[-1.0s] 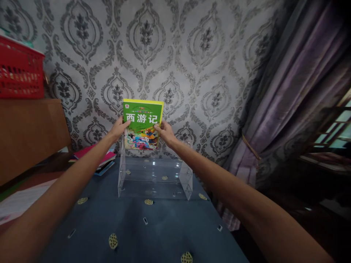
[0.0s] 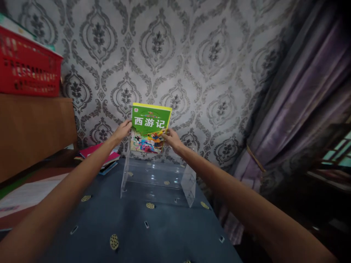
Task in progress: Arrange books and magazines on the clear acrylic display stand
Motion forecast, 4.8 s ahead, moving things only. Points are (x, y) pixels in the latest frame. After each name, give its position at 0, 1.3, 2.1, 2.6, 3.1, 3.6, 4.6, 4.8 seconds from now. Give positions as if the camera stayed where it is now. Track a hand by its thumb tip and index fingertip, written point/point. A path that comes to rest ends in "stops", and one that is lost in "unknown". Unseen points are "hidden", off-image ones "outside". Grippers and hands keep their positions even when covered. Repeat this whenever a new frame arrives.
left hand: (133, 123)/(135, 122) (131, 140)/(134, 137) (131, 139)/(133, 141) (131, 139)/(133, 141) (132, 136)/(135, 135) (129, 136)/(135, 133) (127, 140)/(134, 137) (127, 140)/(134, 138)
right hand: (160, 134)/(160, 131) (163, 142)/(166, 141) (158, 140)/(158, 140) (160, 142)/(160, 140) (162, 139)/(161, 138) (162, 139)/(160, 136) (162, 135)/(163, 137) (162, 134)/(164, 136)

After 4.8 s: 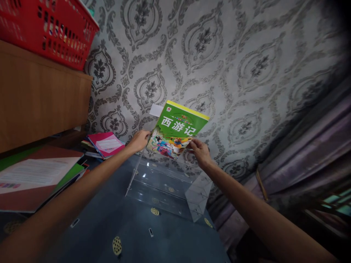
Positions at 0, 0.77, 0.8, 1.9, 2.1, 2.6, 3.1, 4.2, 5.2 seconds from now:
red-brown and white picture puzzle book: (34, 174) (34, 174) (34, 174) (34, 174) (34, 174) (34, 174) (21, 178) (20, 212) outside
left hand: (146, 137)/(152, 136) (153, 137)/(158, 120) (153, 137)/(158, 120) (122, 173)/(125, 171) (140, 150)/(142, 144) (98, 169)/(101, 161) (44, 201)/(49, 170) (39, 212)/(38, 213) outside
right hand: (187, 140)/(187, 143) (192, 135)/(190, 133) (192, 135)/(190, 133) (163, 195)/(159, 192) (193, 167)/(190, 163) (151, 223)/(145, 223) (157, 229)/(150, 229) (155, 234)/(147, 233) outside

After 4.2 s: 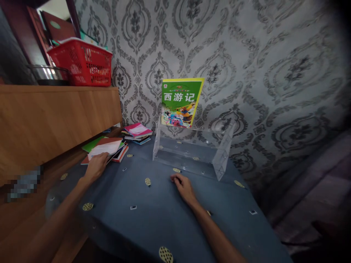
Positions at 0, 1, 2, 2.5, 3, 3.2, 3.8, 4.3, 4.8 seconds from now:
red-brown and white picture puzzle book: (103, 150) (151, 198) (160, 201) (160, 204) (159, 201) (160, 203) (157, 206) stops
left hand: (109, 156)/(109, 159) (163, 199)/(165, 205) (152, 178)/(153, 171) (146, 179)/(151, 173) (151, 179)/(154, 174) (155, 192)/(158, 182) (165, 240)/(169, 208) (148, 198)/(150, 183) (156, 237)/(162, 212)
right hand: (174, 178)/(169, 179) (162, 206)/(156, 201) (191, 186)/(182, 183) (147, 188)/(148, 176) (183, 206)/(180, 193) (182, 206)/(179, 193) (166, 202)/(159, 190) (169, 215)/(170, 196) (176, 241)/(179, 210)

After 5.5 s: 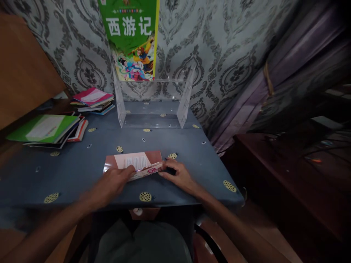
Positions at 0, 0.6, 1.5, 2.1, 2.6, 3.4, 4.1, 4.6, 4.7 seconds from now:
red-brown and white picture puzzle book: (134, 165) (140, 180) (140, 163) stops
left hand: (131, 174)/(134, 177) (129, 151)/(127, 154) (123, 154)/(119, 137) (124, 154)/(121, 138) (147, 152)/(150, 143) (152, 195)/(166, 184) (125, 166)/(132, 157) stops
right hand: (158, 172)/(156, 170) (166, 149)/(164, 146) (122, 155)/(116, 148) (149, 144)/(143, 139) (150, 136)/(146, 131) (150, 137)/(146, 133) (135, 166)/(129, 164) (140, 183)/(132, 176) (145, 181)/(137, 171)

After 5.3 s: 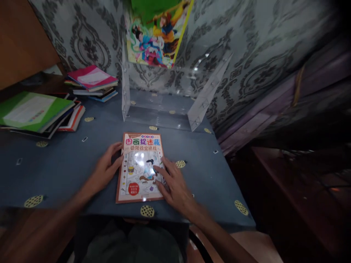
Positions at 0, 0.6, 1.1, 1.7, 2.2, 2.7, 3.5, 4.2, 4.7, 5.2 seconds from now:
red-brown and white picture puzzle book: (141, 167) (142, 152) (132, 140) (129, 101) (130, 121) (130, 120) (133, 118) (135, 136) (133, 126) (133, 133)
left hand: (124, 156)/(123, 144) (123, 144)/(124, 139) (119, 123)/(125, 120) (101, 86)/(106, 84) (108, 120)/(109, 117) (109, 118)/(110, 117) (112, 115)/(112, 115) (114, 125)/(116, 132) (107, 116)/(111, 125) (110, 124)/(111, 130)

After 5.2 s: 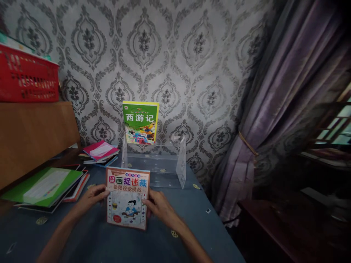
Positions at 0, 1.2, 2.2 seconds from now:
red-brown and white picture puzzle book: (127, 199) (131, 189) (140, 113)
left hand: (111, 192)/(111, 197) (118, 185)/(120, 183) (124, 117)/(126, 111)

